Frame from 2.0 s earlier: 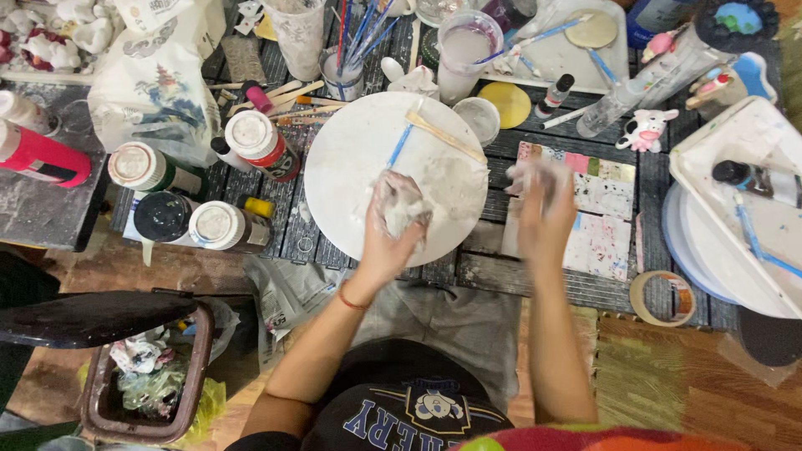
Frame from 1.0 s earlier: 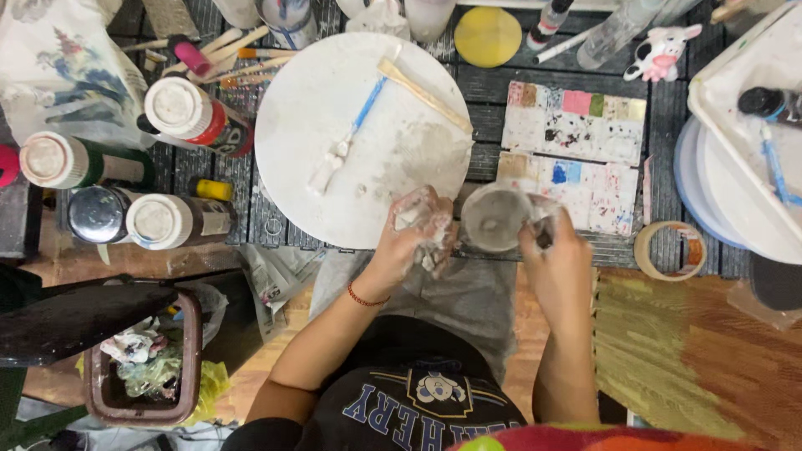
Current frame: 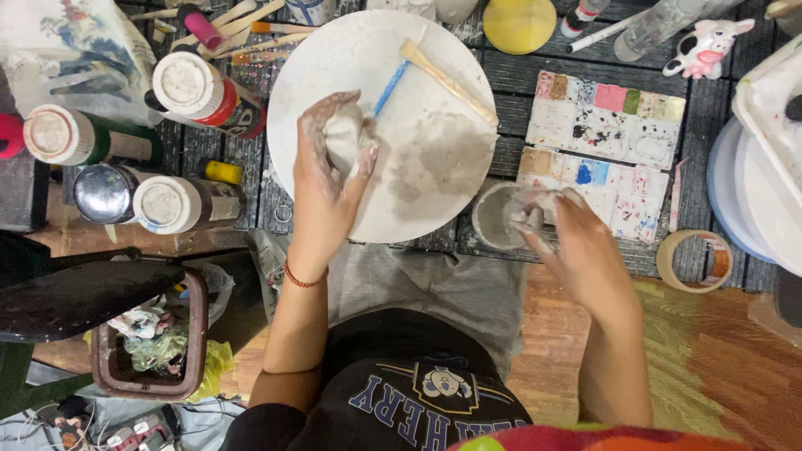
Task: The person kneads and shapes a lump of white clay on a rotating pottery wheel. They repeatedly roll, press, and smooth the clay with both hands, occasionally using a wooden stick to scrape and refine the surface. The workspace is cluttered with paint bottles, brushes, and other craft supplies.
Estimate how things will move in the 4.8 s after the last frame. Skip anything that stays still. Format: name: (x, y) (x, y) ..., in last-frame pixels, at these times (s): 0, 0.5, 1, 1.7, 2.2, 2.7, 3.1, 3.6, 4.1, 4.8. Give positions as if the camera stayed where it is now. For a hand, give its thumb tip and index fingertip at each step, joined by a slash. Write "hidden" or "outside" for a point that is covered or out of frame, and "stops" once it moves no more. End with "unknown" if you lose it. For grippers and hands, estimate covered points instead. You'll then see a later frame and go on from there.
lump of white clay: (343, 135) (317, 101) (324, 108) (315, 144) (340, 186) (423, 195) (457, 166) (348, 186) (390, 237) (340, 119)
small clear plastic tub: (505, 215) (509, 219) (522, 224) stops
left hand: (371, 155)/(340, 106) (345, 111)/(306, 78) (314, 107)/(296, 95) (246, 125)/(301, 111) (302, 159)/(328, 162) (390, 183)/(343, 120) (406, 188)/(363, 118) (299, 153)/(354, 124) (372, 200)/(409, 192) (326, 109)/(325, 93)
right hand: (523, 232)/(529, 202) (514, 229)/(535, 219) (515, 235)/(517, 220) (527, 200)/(538, 183) (392, 221)/(414, 151) (456, 200)/(444, 165) (508, 128)/(526, 113) (360, 273)/(345, 196) (371, 238)/(412, 149) (482, 189)/(511, 175)

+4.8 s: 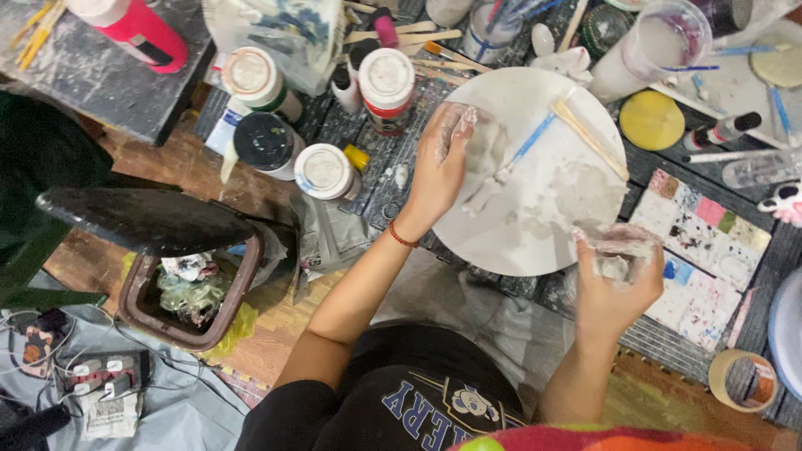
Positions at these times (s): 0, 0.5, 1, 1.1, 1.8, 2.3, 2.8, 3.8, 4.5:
lump of white clay: (480, 138) (472, 144) (457, 151) stops
long wooden sculpting tool: (589, 139) (589, 139) (589, 139) (589, 139) (589, 139) (589, 139) (589, 139) (589, 139) (583, 119)
left hand: (470, 126)/(471, 111) (482, 163)/(479, 115) (556, 291)/(573, 247) (565, 300)/(583, 268) (584, 302)/(602, 284) (582, 310)/(596, 294) (588, 305)/(607, 297) (550, 281)/(549, 263) (551, 293)/(542, 214)
right hand: (580, 238)/(614, 234) (705, 311)/(620, 208) (609, 286)/(572, 215) (579, 273)/(593, 205) (529, 256)/(527, 228) (729, 324)/(625, 260) (728, 331)/(643, 272) (596, 247)/(616, 224) (583, 132)/(614, 117)

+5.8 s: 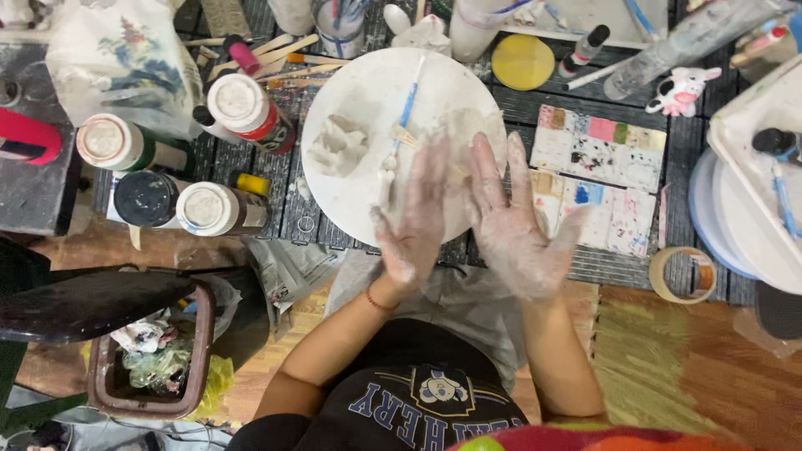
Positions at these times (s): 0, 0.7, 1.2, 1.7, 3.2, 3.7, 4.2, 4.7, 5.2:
flat wooden scraping stick: hidden hidden hidden hidden (282, 61) (283, 33) (517, 176) (498, 240) (515, 228)
left hand: (377, 217)/(425, 142) (467, 230)/(487, 160) (349, 201)/(367, 131) (324, 191)/(318, 122) (171, 139)/(152, 126) (52, 164)/(121, 107) (285, 182)/(387, 142) (394, 246)/(488, 208) (426, 262)/(465, 183)
right hand: (596, 207)/(510, 135) (502, 260)/(519, 160) (362, 220)/(377, 132) (319, 178)/(316, 108) (296, 60)/(288, 40) (317, 37)/(321, 25) (514, 203)/(508, 182) (514, 273)/(510, 250) (534, 267)/(528, 237)

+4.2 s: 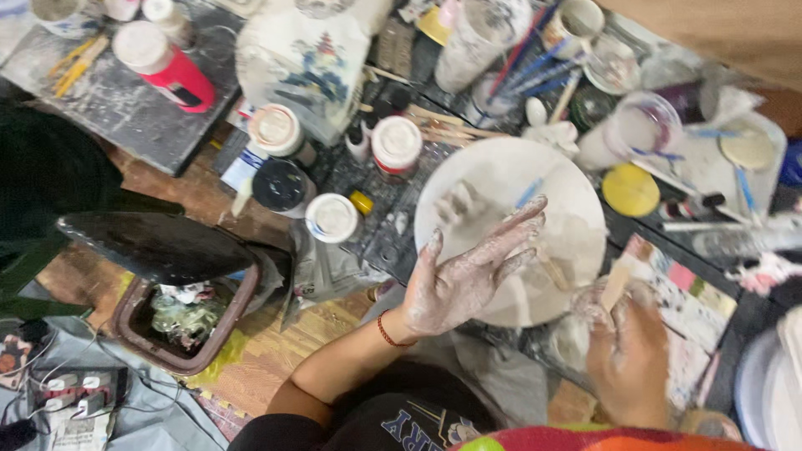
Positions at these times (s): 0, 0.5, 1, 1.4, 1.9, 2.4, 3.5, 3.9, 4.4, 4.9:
flat wooden scraping stick: (613, 291) (575, 341) (596, 337) (625, 334) (536, 363) (595, 334) (636, 332) (558, 359) (597, 338) (621, 336)
left hand: (436, 234)/(536, 233) (513, 328)/(599, 320) (532, 350)/(574, 284) (534, 385)/(580, 314) (512, 251)/(623, 222) (528, 282)/(631, 241) (525, 238)/(613, 205) (522, 232)/(608, 194) (519, 276)/(609, 212) (531, 318)/(595, 229)
right hand: (603, 314)/(602, 292) (579, 377)/(587, 355) (601, 378)/(610, 351) (623, 367)/(635, 344) (547, 397)/(554, 384) (601, 365)/(599, 346) (636, 360)/(637, 346) (563, 386)/(569, 373) (596, 365)/(602, 364) (615, 363)/(625, 346)

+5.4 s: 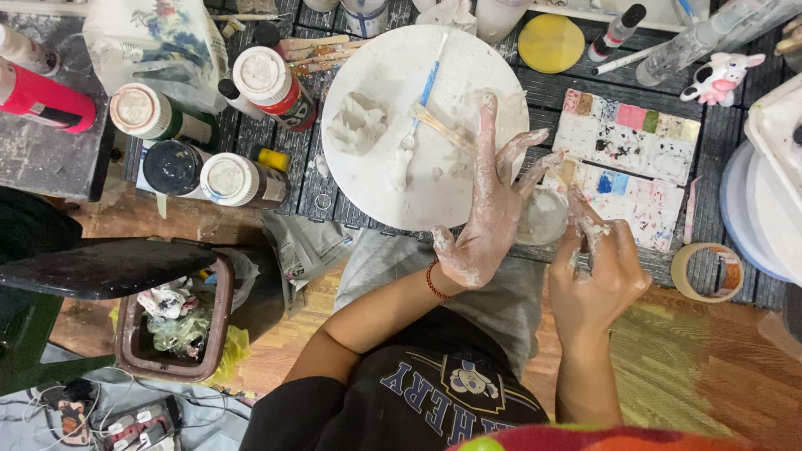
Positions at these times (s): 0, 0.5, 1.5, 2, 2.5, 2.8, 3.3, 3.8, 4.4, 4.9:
flat wooden scraping stick: (575, 194) (590, 242) (581, 292) (571, 288) (586, 287) (575, 282) (567, 279) (563, 276) (548, 274) (538, 273)
left hand: (429, 225)/(487, 104) (559, 297)/(576, 251) (547, 280)/(569, 254) (536, 272)/(553, 242) (525, 263)/(536, 231) (522, 257)/(536, 221) (505, 246)/(535, 211) (499, 231)/(518, 199) (422, 207)/(408, 179) (444, 195)/(454, 162)
right hand: (580, 231)/(581, 211) (587, 257)/(603, 250) (574, 304)/(592, 297) (568, 306)/(585, 302) (581, 299)/(599, 298) (568, 296)/(587, 293) (560, 292)/(575, 288) (556, 290)/(572, 284) (541, 285)/(559, 280) (533, 285)/(546, 280)

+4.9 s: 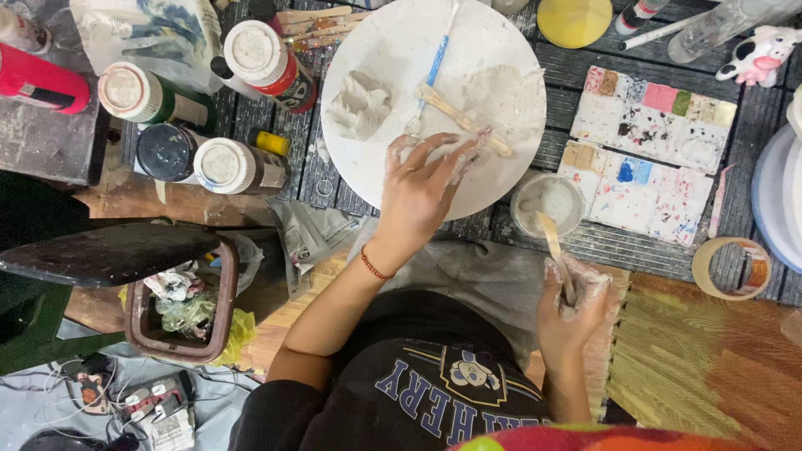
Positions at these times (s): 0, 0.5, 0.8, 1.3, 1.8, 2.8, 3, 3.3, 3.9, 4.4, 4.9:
flat wooden scraping stick: (556, 256) (550, 255) (550, 255) (488, 261) (481, 263) (518, 238) (489, 263) (494, 257) (521, 211) (558, 170) (529, 214)
left hand: (458, 173)/(469, 138) (465, 166)/(463, 119) (455, 170)/(448, 124) (369, 145)/(478, 50) (374, 129)/(489, 32) (356, 145)/(474, 31) (359, 133)/(471, 25) (354, 142)/(460, 26) (349, 149)/(481, 45) (369, 183)/(497, 82) (438, 133)/(469, 73)
right hand: (551, 268)/(565, 263) (545, 271)/(561, 261) (546, 271)/(560, 262) (500, 288)/(502, 273) (498, 295)/(501, 282) (516, 274)/(520, 274) (507, 287)/(510, 284) (508, 287)/(512, 273) (532, 247)/(544, 235) (572, 205)/(578, 200) (546, 244)/(545, 234)

